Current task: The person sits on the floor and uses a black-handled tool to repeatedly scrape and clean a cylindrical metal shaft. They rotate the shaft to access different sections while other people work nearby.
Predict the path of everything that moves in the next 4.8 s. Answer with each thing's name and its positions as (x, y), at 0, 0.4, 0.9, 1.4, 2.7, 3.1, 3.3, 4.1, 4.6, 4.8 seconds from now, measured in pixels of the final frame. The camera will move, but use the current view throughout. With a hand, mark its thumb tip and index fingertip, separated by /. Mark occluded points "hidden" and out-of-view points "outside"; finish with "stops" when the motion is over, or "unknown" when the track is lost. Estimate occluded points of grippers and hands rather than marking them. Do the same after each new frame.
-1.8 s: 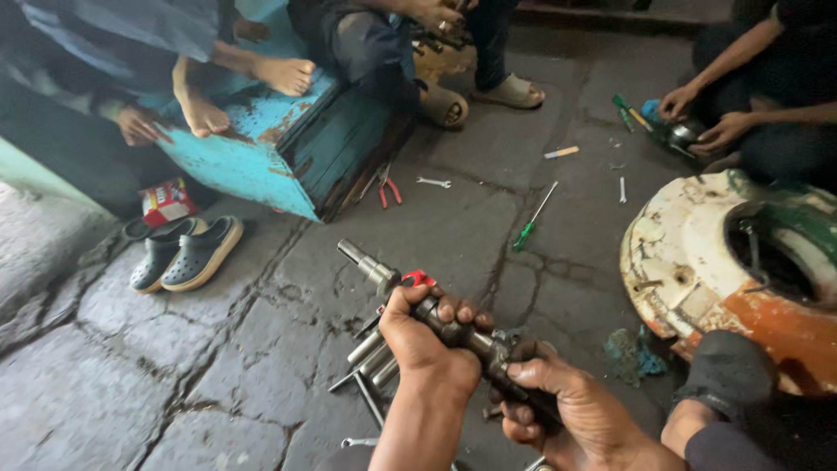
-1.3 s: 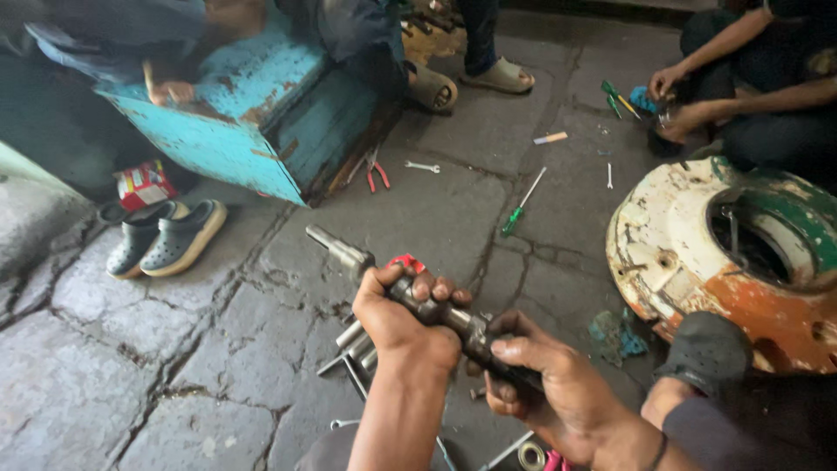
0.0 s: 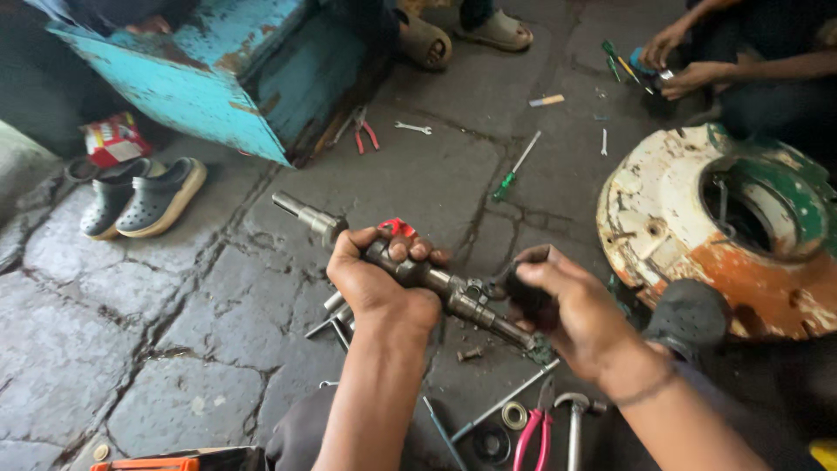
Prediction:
black scraping tool: (526, 290) (526, 288) (497, 321) (504, 309) (503, 326) (524, 307) (515, 335) (508, 329) (526, 311) (502, 334)
right hand: (527, 271)/(520, 271) (509, 295)/(507, 276) (478, 324)/(493, 301) (479, 317)/(490, 302) (486, 305)/(488, 302) (519, 283)/(514, 289) (505, 304)/(497, 304) (488, 330)/(503, 308) (525, 285)/(515, 286) (495, 306)/(485, 301)

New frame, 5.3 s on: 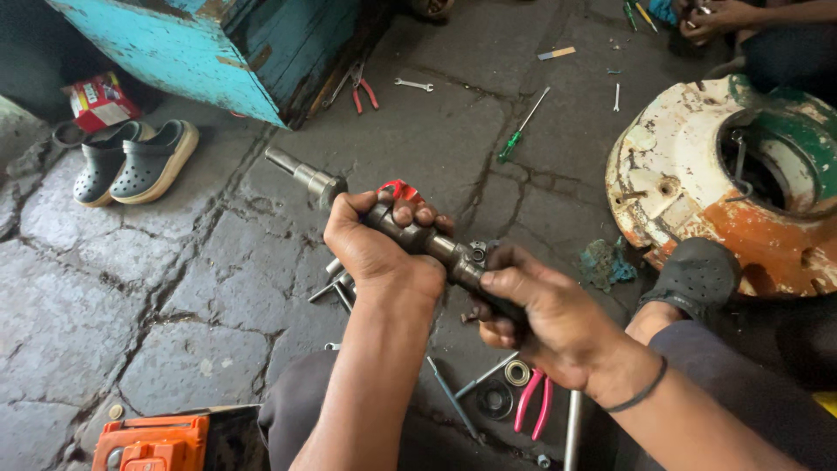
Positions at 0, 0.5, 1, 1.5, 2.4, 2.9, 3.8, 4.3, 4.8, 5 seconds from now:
black scraping tool: (505, 304) (500, 293) (511, 303) (502, 296) (503, 301) (497, 293) (500, 304) (491, 291) (492, 295) (503, 285)
right hand: (487, 277)/(490, 273) (478, 290)/(498, 270) (487, 283)/(493, 280) (478, 294)/(497, 275) (479, 281)/(482, 274) (472, 293)/(488, 275) (485, 275)/(483, 273) (463, 284)/(485, 261) (478, 271)/(481, 273) (470, 279)/(490, 259)

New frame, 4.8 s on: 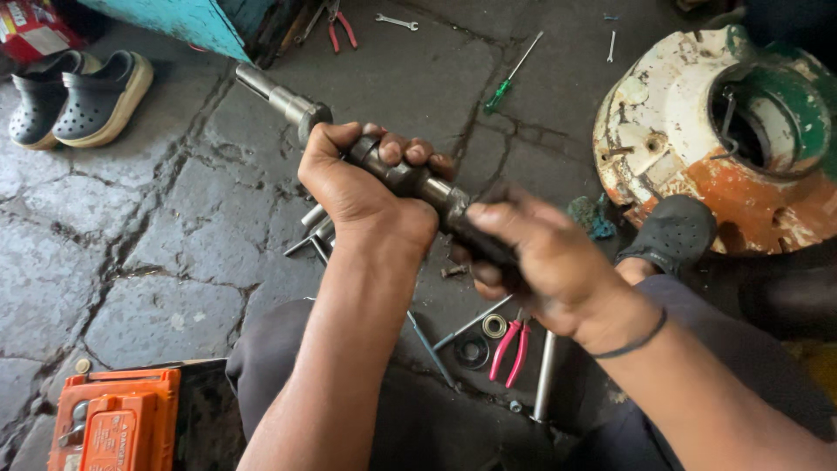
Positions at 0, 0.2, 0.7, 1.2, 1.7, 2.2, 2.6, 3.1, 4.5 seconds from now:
black scraping tool: (488, 245) (501, 233) (499, 242) (500, 235) (493, 238) (494, 253) (498, 253) (496, 240) (512, 244)
left hand: (352, 119)/(369, 138) (355, 109)/(379, 127) (392, 122)/(394, 134) (384, 131)/(384, 143) stops
right hand: (474, 218)/(475, 221) (466, 227)/(487, 205) (480, 213)/(486, 204) (471, 236)/(490, 212) (466, 231)/(492, 199) (477, 218)/(479, 216) (474, 221)/(481, 215) (461, 240)/(492, 207) (499, 202)/(477, 220)

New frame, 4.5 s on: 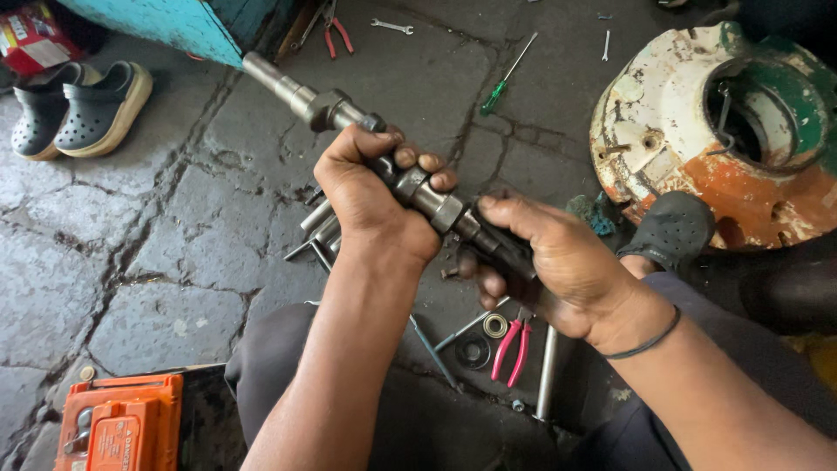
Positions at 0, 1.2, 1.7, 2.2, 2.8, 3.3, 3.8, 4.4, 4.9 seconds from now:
black scraping tool: (507, 245) (492, 241) (497, 230) (494, 242) (499, 234) (494, 241) (491, 246) (487, 239) (495, 220)
right hand: (493, 203)/(472, 221) (467, 244)/(486, 215) (470, 230)/(478, 214) (473, 241)/(487, 216) (469, 245)/(483, 220) (467, 239)/(492, 205) (471, 232)/(479, 217) (464, 241)/(487, 212) (463, 240)/(478, 215)

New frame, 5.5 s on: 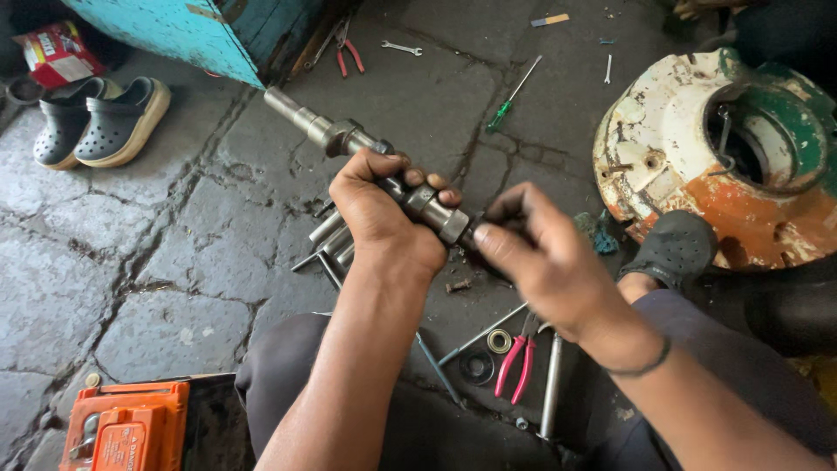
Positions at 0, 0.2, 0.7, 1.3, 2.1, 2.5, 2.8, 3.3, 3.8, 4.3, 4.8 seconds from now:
black scraping tool: (500, 242) (499, 244) (502, 247) (504, 238) (524, 243) (518, 263) (509, 257) (517, 245) (509, 260) stops
left hand: (391, 157)/(395, 165) (390, 157)/(396, 167) (390, 154)/(396, 166) (390, 156)/(395, 166) (388, 157)/(395, 166) (383, 151)/(390, 161) (382, 152)/(388, 159) (379, 153)/(388, 160) (373, 152)/(382, 159) stops
right hand: (476, 241)/(490, 224) (473, 246)/(490, 233) (474, 242)/(488, 223) (475, 245)/(491, 230) (522, 216)/(516, 216) (512, 231)/(505, 236) (480, 256)/(496, 237) (488, 243)/(499, 233) (490, 233)/(491, 230) (478, 251)/(499, 232) (484, 230)/(487, 233)

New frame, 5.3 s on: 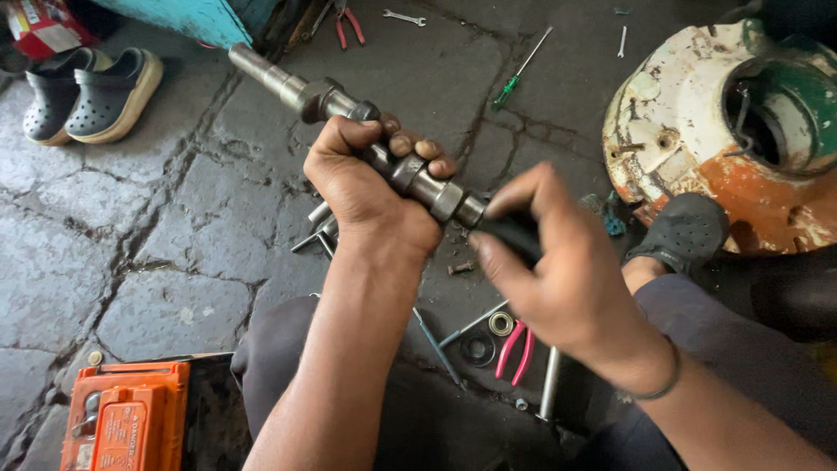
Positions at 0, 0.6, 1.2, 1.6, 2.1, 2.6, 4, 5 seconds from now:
steel camshaft: (383, 160) (382, 162) (396, 151) (410, 151) (409, 148) (419, 181) (381, 156) (396, 162)
black scraping tool: (513, 237) (516, 245) (523, 214) (532, 205) (540, 219) (537, 223) (484, 180) (494, 187)
left hand: (366, 124)/(381, 134) (364, 123)/(378, 132) (366, 120)/(394, 111) (376, 127)/(407, 118) (400, 107)/(417, 107) (441, 101)/(429, 138) (405, 107)/(405, 127) (425, 120)/(421, 132)
right hand: (481, 227)/(499, 217) (503, 199)/(490, 214) (523, 182)/(492, 183) (547, 168)/(514, 174) (501, 237)/(496, 213) (501, 246)/(517, 192) (471, 187)/(467, 167) (476, 200)/(486, 176)

